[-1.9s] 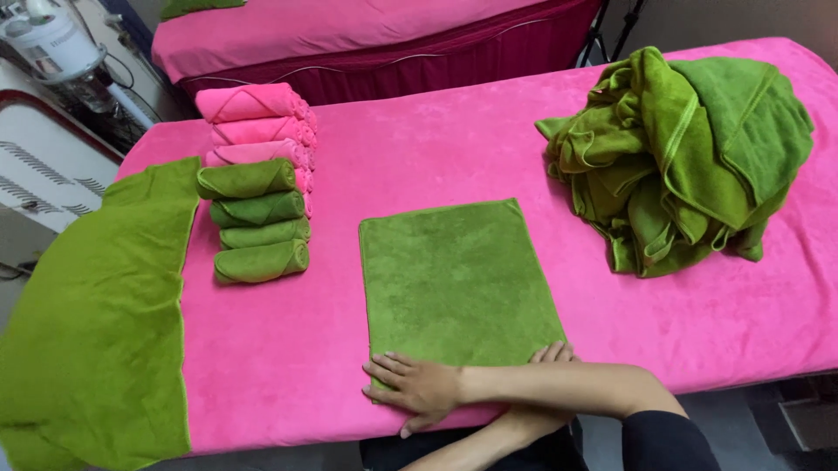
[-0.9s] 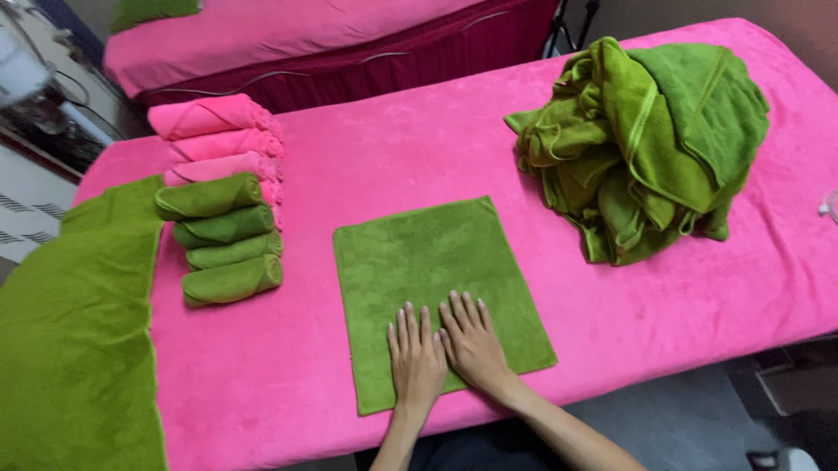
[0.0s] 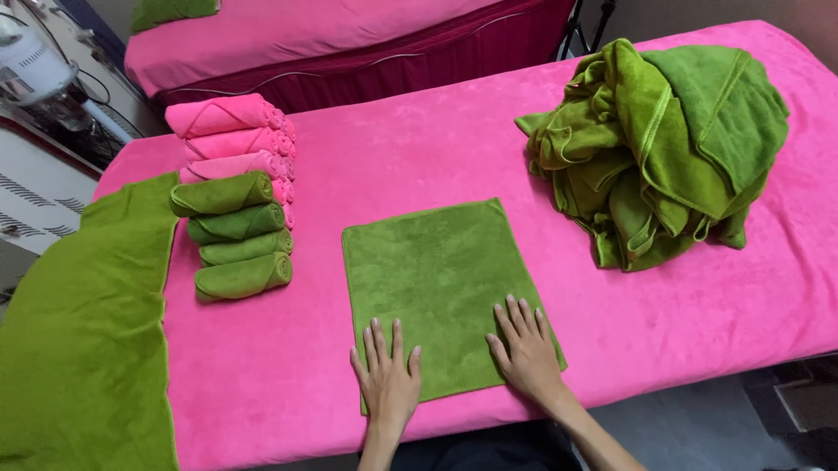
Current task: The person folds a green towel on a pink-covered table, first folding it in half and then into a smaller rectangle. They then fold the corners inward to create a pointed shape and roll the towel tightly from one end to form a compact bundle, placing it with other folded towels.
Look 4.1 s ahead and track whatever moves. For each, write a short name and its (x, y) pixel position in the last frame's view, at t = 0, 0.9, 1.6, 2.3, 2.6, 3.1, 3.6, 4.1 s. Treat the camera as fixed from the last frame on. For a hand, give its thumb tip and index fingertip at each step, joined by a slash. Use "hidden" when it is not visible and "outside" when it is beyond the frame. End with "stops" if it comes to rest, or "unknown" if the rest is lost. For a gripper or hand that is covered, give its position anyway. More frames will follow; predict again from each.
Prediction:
left hand: (419, 348)/(394, 318) (374, 233)/(368, 219) (370, 237)/(346, 227) (366, 233)/(360, 240) (362, 226)/(363, 240) (363, 230)/(366, 242) (372, 232)/(376, 241) (377, 233)/(380, 238)
right hand: (488, 338)/(496, 304) (474, 216)/(479, 198) (402, 213)/(407, 199) (409, 230)/(408, 216) (401, 241)/(396, 237) (414, 223)/(411, 215) (362, 298)/(357, 306) (355, 308)/(352, 322)

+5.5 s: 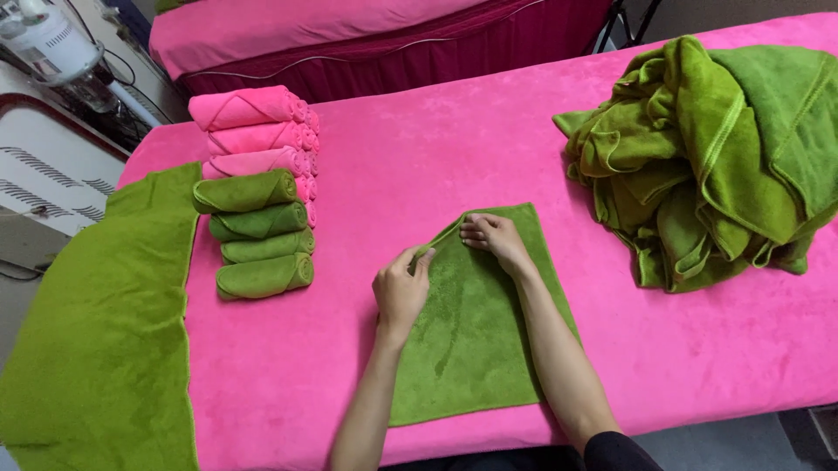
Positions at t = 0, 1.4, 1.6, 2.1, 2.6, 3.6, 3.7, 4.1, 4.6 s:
left hand: (432, 252)/(430, 253) (498, 321)/(494, 311) (500, 324)/(497, 311) (454, 275)/(437, 251) (437, 309)/(410, 284) (502, 387)/(479, 342) (472, 380)/(450, 342) (504, 375)/(477, 334) (443, 330)/(421, 292)
right hand: (471, 216)/(465, 217) (484, 195)/(482, 189) (478, 196)/(480, 186) (436, 224)/(422, 216) (418, 265)/(416, 234) (464, 213)/(469, 191) stops

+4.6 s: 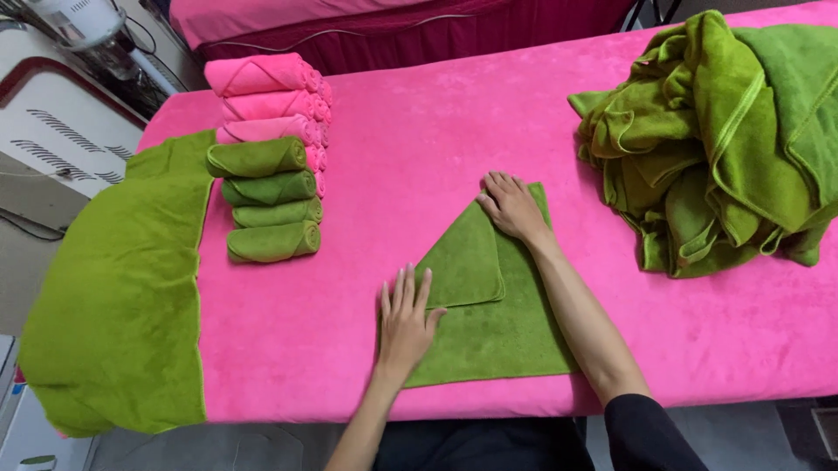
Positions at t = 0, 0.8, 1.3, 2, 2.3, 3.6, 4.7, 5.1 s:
green towel: (482, 292) (490, 298) (483, 301) (485, 298) (486, 294) (465, 286) (461, 284) (462, 278)
left hand: (447, 312)/(428, 274) (389, 312)/(374, 289) (580, 384)/(572, 357) (565, 335)/(558, 300) (533, 257)/(535, 236) (466, 365)/(470, 335) (432, 303)/(427, 287) (437, 237)/(434, 231)
right hand: (476, 196)/(483, 175) (491, 183)/(491, 177) (578, 182)/(579, 168) (607, 343)/(583, 307) (578, 332)/(561, 311) (552, 296)/(561, 265) (477, 238)/(495, 222) (492, 222)/(499, 205)

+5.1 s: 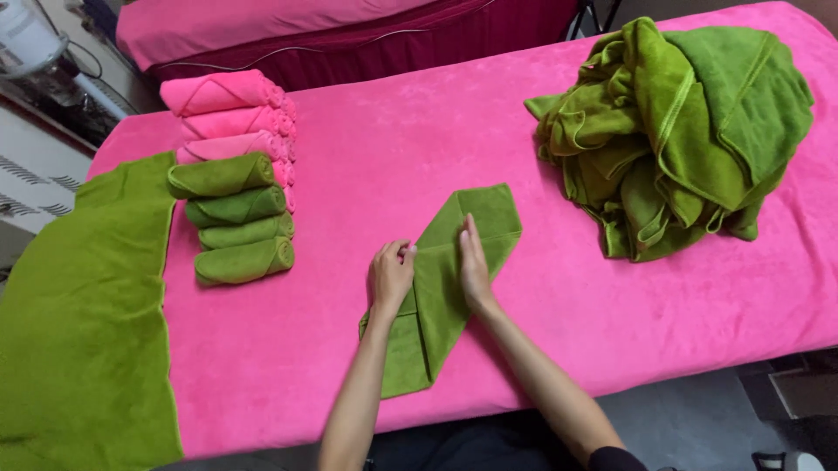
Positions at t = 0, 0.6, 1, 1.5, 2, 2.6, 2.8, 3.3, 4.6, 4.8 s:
left hand: (413, 248)/(409, 243) (443, 280)/(432, 258) (494, 333)/(459, 293) (423, 244)/(419, 237) (416, 245)/(412, 237) (412, 244)/(410, 238) (411, 245)/(409, 239) (407, 249)/(411, 239) (460, 377)/(439, 341) (457, 385)/(436, 343)
right hand: (466, 230)/(470, 212) (456, 246)/(450, 224) (465, 281)/(472, 248) (456, 296)/(471, 250) (488, 245)/(500, 217) (453, 309)/(442, 271) (454, 309)/(443, 271) (454, 311)/(443, 269) (467, 302)/(448, 277) (478, 311)/(449, 283)

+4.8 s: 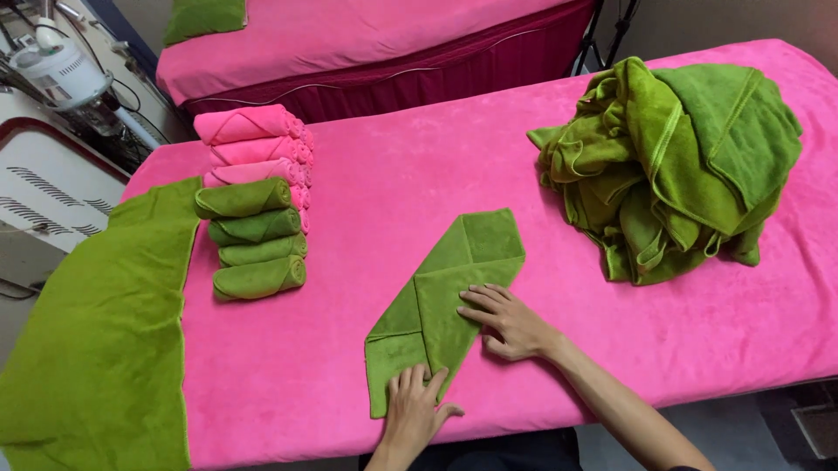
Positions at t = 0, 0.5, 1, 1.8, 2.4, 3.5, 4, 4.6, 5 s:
green towel: (444, 309) (444, 307) (443, 309) (443, 309) (438, 302) (429, 284) (437, 278) (441, 271) (443, 278)
left hand: (465, 413)/(444, 369) (433, 395)/(444, 372) (419, 405)/(434, 376) (434, 397)/(438, 380) (413, 372)/(422, 359) (450, 194)/(445, 195) (420, 240)/(403, 224) (448, 353)/(443, 336) (452, 374)/(443, 352)
right hand: (485, 337)/(456, 309) (482, 348)/(454, 307) (474, 319)/(452, 300) (478, 313)/(467, 304) (475, 301)/(462, 292) (444, 258)/(446, 262) (452, 253)/(457, 259) (461, 269)/(469, 233) (470, 288)/(467, 264)

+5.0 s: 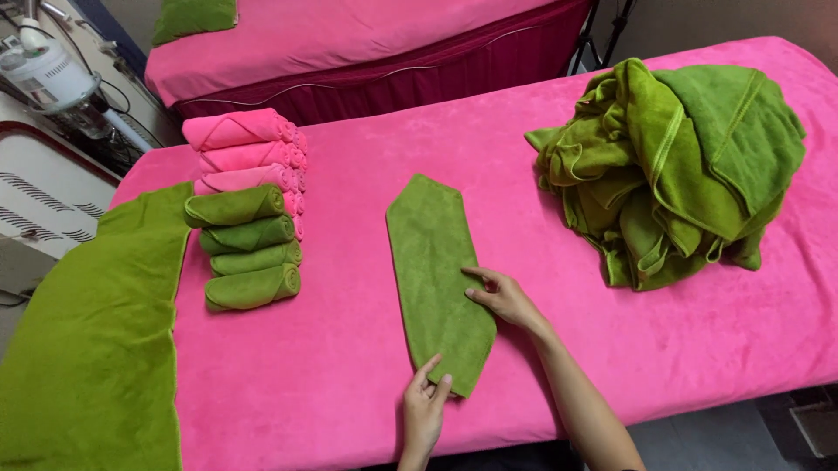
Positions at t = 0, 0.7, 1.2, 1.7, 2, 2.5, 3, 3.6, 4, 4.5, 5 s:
left hand: (448, 378)/(439, 356) (392, 269)/(383, 244) (397, 275)/(389, 238) (392, 275)/(380, 238) (391, 267)/(386, 242) (410, 202)/(390, 195) (422, 174)/(421, 171) (427, 223)/(418, 207) (429, 173)/(426, 170) (404, 176)/(400, 169) (392, 270)/(388, 239)
right hand: (466, 293)/(462, 268) (422, 257)/(430, 233) (425, 254)/(441, 232) (433, 246)/(452, 229) (442, 233)/(453, 219) (454, 183)/(463, 166) (450, 183)/(453, 169) (428, 219)/(441, 199) (440, 211)/(448, 202) (438, 217)/(449, 200) (432, 234)/(441, 218)

